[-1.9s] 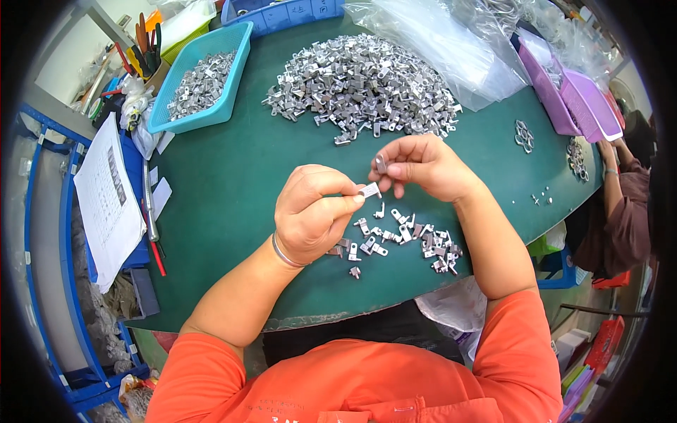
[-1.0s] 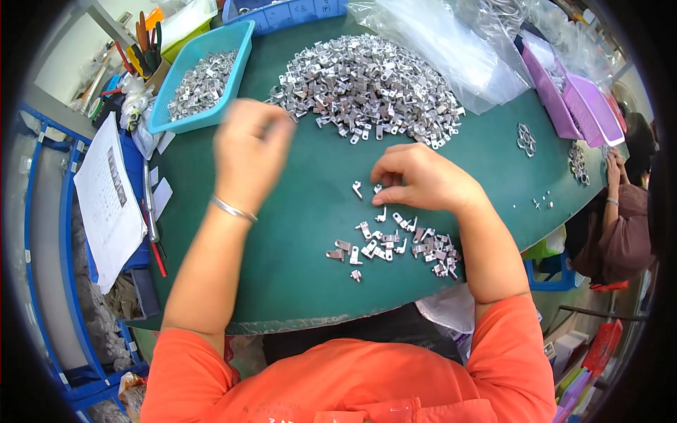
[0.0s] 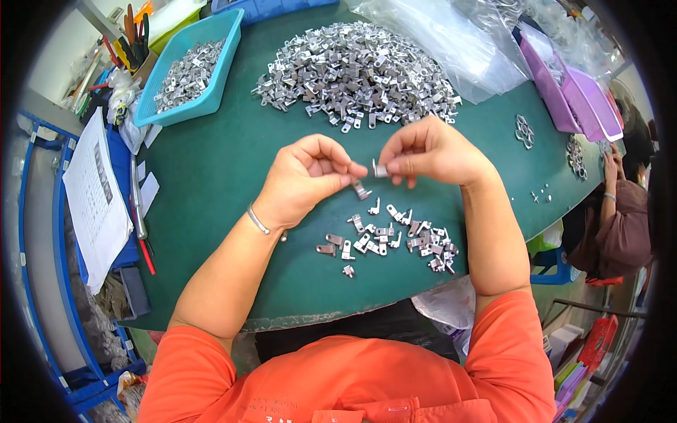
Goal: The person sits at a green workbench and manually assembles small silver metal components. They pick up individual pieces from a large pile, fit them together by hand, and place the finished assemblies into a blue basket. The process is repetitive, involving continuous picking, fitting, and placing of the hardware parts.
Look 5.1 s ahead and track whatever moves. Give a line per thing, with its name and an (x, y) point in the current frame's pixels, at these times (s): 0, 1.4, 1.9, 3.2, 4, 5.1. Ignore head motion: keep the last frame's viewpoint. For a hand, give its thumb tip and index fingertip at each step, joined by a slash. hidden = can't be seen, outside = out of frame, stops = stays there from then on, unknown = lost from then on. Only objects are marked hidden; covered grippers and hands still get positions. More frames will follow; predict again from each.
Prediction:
small silver metal bracket: hidden (359, 156) (363, 159) (360, 186) hidden hidden
small silver metal bracket: hidden (338, 129) (338, 129) (338, 129) (358, 161) (347, 194)
left hand: (348, 181)/(345, 165) (355, 165)/(356, 150) (353, 164)/(358, 149) (354, 179)/(363, 165) (353, 167)/(353, 147) (351, 182)/(352, 174)
right hand: (394, 174)/(386, 173) (383, 157)/(377, 145) (383, 164)/(376, 150) (390, 170)/(382, 168) (382, 147)/(375, 147) (385, 131)/(379, 130)

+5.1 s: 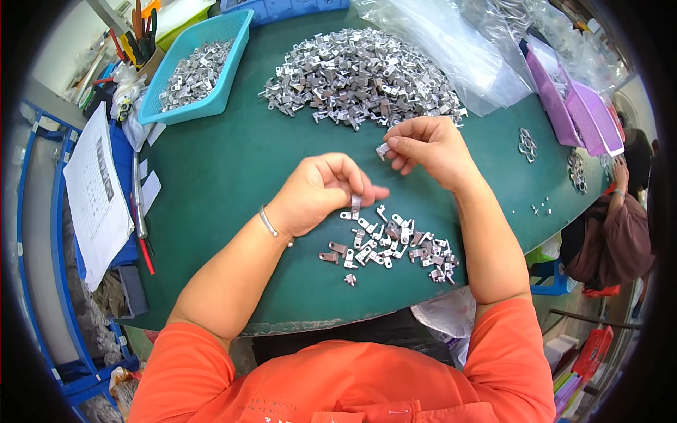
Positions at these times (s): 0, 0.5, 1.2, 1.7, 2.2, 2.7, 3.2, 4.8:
small silver metal bracket: (383, 151) (362, 149) hidden hidden hidden hidden hidden hidden
small silver metal bracket: hidden hidden (344, 149) (340, 170) (343, 151) (351, 155) (346, 158) (348, 187)
small silver metal bracket: hidden hidden (367, 170) (373, 168) (353, 202) hidden hidden hidden
small silver metal bracket: hidden hidden (359, 169) (359, 169) (359, 169) (377, 159) (368, 172) hidden
left hand: (356, 191)/(358, 182) (351, 155)/(352, 140) (339, 161)/(340, 139) (335, 171)/(337, 161) (339, 162)/(336, 147) (342, 167)/(345, 149) (345, 172)/(343, 141) (326, 160)/(320, 120)
right hand: (392, 141)/(385, 139) (368, 140)/(359, 127) (391, 151)/(386, 139) (385, 169)/(387, 163) (391, 177)/(390, 172) (382, 170)/(386, 162) (370, 161)/(369, 153) (370, 168)/(357, 157)

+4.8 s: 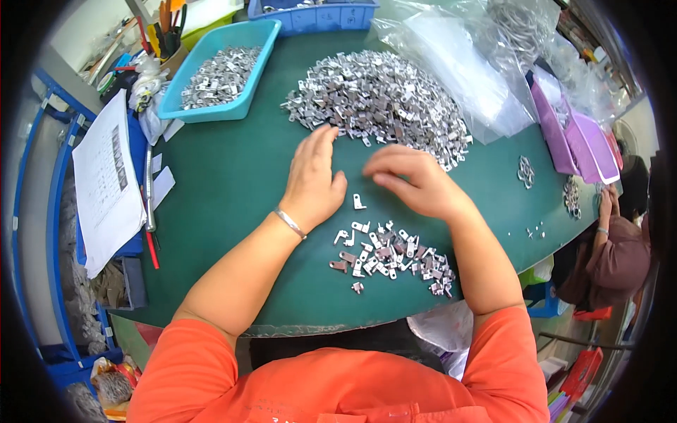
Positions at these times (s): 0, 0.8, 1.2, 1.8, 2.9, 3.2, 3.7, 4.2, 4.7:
small silver metal bracket: hidden (356, 173) (364, 170) (373, 190) hidden hidden hidden hidden hidden
small silver metal bracket: hidden (364, 168) (373, 168) (393, 181) hidden hidden hidden hidden hidden
small silver metal bracket: hidden hidden hidden hidden hidden hidden (370, 188) (364, 175) (368, 182)
small silver metal bracket: hidden hidden hidden hidden hidden hidden hidden (374, 188) (385, 176)
left hand: (338, 175)/(337, 136) (351, 173)/(352, 161) (358, 178)/(357, 158) (364, 203)/(375, 164) (353, 185)/(354, 176) (354, 173)/(359, 168) (362, 198)/(367, 191) (359, 183)/(357, 175) (362, 184)/(364, 175)
right hand: (380, 185)/(370, 174) (377, 170)/(376, 163) (379, 172)/(378, 161) (405, 192)/(399, 178) (395, 193)/(398, 186) (399, 181)/(397, 188) (403, 201)/(394, 193) (386, 189)/(378, 180) (392, 179)/(391, 179)

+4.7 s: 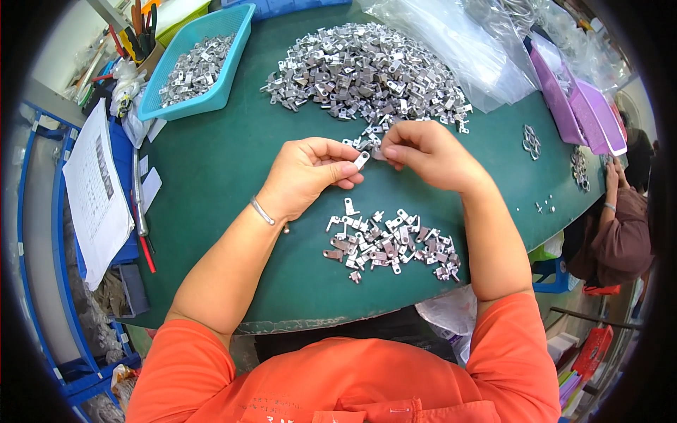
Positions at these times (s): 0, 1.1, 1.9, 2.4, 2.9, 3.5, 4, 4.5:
small silver metal bracket: (379, 153) (377, 159) (378, 155) (390, 165) hidden hidden hidden hidden
small silver metal bracket: hidden (350, 144) (356, 153) (365, 194) hidden hidden hidden hidden
small silver metal bracket: hidden hidden hidden hidden (376, 153) (360, 137) (340, 153) (348, 145)
left hand: (353, 164)/(356, 154) (228, 92)/(224, 79) (347, 154)/(350, 143) (352, 191)/(358, 185) (346, 165)/(352, 148) (343, 163)/(358, 134) (340, 161)/(344, 146) (340, 143)/(344, 129)
right hand: (387, 155)/(386, 156) (383, 166)/(381, 152) (383, 149)/(375, 142) (394, 157)/(389, 145) (383, 154)/(382, 149) (394, 151)/(367, 137) (379, 150)/(375, 141) (394, 136)/(381, 137)

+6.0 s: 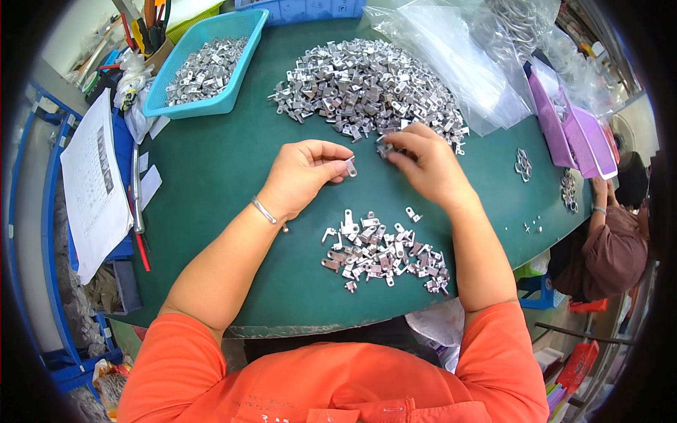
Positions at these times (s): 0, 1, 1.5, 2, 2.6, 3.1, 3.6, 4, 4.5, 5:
small silver metal bracket: hidden (355, 135) (339, 170) (352, 167) (377, 210) hidden hidden hidden hidden hidden
small silver metal bracket: hidden hidden hidden (435, 165) (417, 209) hidden hidden hidden hidden hidden
small silver metal bracket: hidden hidden hidden hidden (325, 164) (348, 176) (372, 190) hidden hidden hidden
small silver metal bracket: hidden hidden hidden hidden hidden (429, 169) (431, 203) hidden hidden hidden
small silver metal bracket: hidden hidden hidden hidden hidden hidden hidden hidden (396, 171) (373, 190)
small silver metal bracket: hidden hidden hidden hidden hidden hidden hidden (418, 159) (421, 191) hidden
left hand: (345, 165)/(349, 155) (342, 168)/(355, 137) (334, 171)/(342, 158) (349, 175)/(353, 160) (366, 225)/(370, 216) (335, 171)/(334, 160) (358, 188)/(363, 188) (381, 176)/(394, 160) (391, 166)/(391, 167) (360, 183)/(365, 179)
right hand: (398, 155)/(392, 141) (383, 154)/(379, 151) (416, 163)/(410, 163) (434, 167)/(432, 164) (422, 187)/(424, 204) (429, 173)/(432, 164) (437, 201)/(435, 187) (416, 176)/(425, 168) (426, 194)/(418, 192) (411, 159)/(411, 148)

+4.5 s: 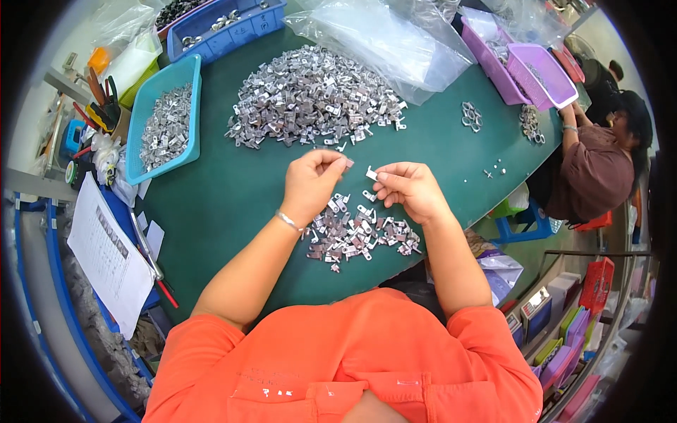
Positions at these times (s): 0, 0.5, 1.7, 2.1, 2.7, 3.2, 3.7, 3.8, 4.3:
small silver metal bracket: (347, 162) (330, 186) hidden hidden hidden hidden hidden hidden hidden
small silver metal bracket: hidden (357, 140) (360, 148) (367, 192) hidden hidden hidden hidden hidden
small silver metal bracket: hidden hidden hidden hidden (331, 171) (346, 206) hidden hidden hidden
small silver metal bracket: hidden hidden hidden hidden (371, 161) (357, 205) hidden hidden hidden
small silver metal bracket: hidden hidden hidden hidden hidden (321, 152) (334, 162) (339, 164) (341, 202)
small silver metal bracket: hidden hidden hidden hidden hidden (358, 158) (369, 170) (369, 172) hidden
left hand: (341, 160)/(342, 160) (317, 184)/(322, 179) (338, 171)/(338, 153) (338, 180)/(337, 177) (331, 178)/(332, 166) (335, 212)/(338, 200) (332, 163)/(331, 158) (331, 163)/(334, 160) (334, 200)/(335, 200)
right hand: (379, 174)/(373, 173) (360, 145)/(357, 137) (360, 155)/(359, 144) (370, 189)/(364, 181) (376, 166)/(373, 154) (373, 199)/(367, 190) (372, 167)/(367, 162) (372, 169)/(367, 161) (378, 168)/(376, 162)

